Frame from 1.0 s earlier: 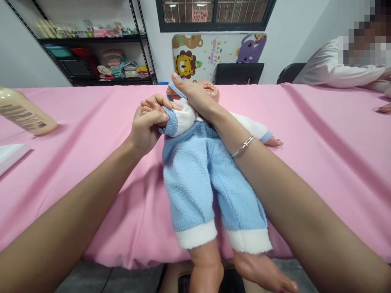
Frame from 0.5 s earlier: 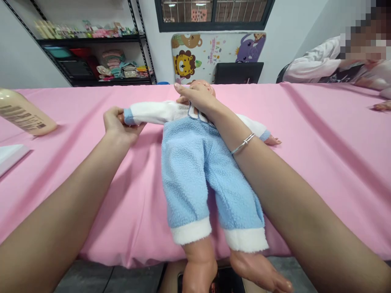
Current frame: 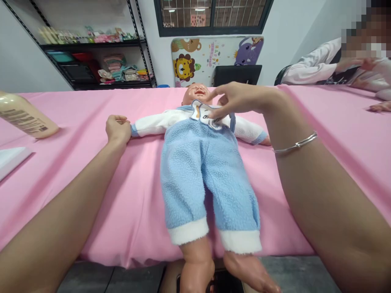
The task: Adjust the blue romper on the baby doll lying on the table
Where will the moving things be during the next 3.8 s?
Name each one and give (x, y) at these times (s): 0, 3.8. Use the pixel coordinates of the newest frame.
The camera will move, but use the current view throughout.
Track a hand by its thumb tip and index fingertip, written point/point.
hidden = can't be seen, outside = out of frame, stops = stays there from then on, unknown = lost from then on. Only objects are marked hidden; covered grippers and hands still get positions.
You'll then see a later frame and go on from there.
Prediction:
left hand: (131, 127)/(126, 120) (221, 119)/(223, 112)
right hand: (209, 118)/(211, 108) (223, 112)/(220, 112)

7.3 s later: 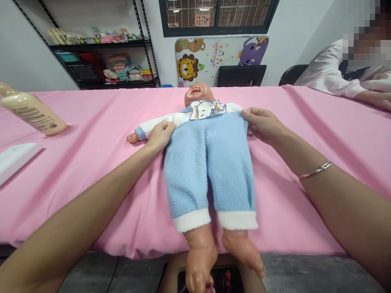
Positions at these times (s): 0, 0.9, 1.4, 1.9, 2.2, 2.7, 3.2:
left hand: (176, 125)/(170, 133) (180, 129)/(171, 136) (183, 128)/(184, 128) (179, 125)/(172, 133) (175, 120)/(172, 124) (175, 125)/(175, 126) (175, 118)/(168, 130)

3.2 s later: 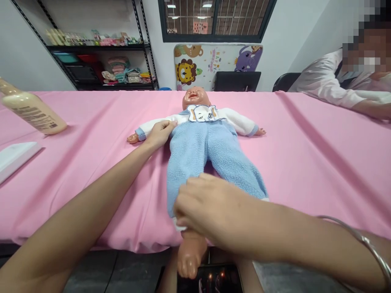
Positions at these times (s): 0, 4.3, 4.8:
baby doll in blue romper: (203, 140) hidden (193, 139)

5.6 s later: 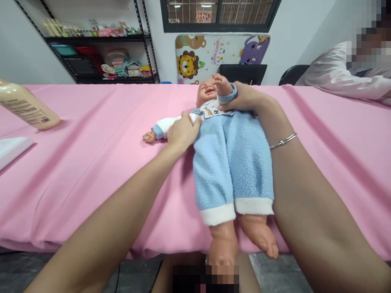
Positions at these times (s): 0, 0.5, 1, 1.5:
baby doll in blue romper: (226, 140) (199, 139) (192, 137) (199, 136)
left hand: (200, 118)/(193, 120) (167, 112)/(146, 105) (159, 116)/(145, 101) (161, 117)/(158, 114)

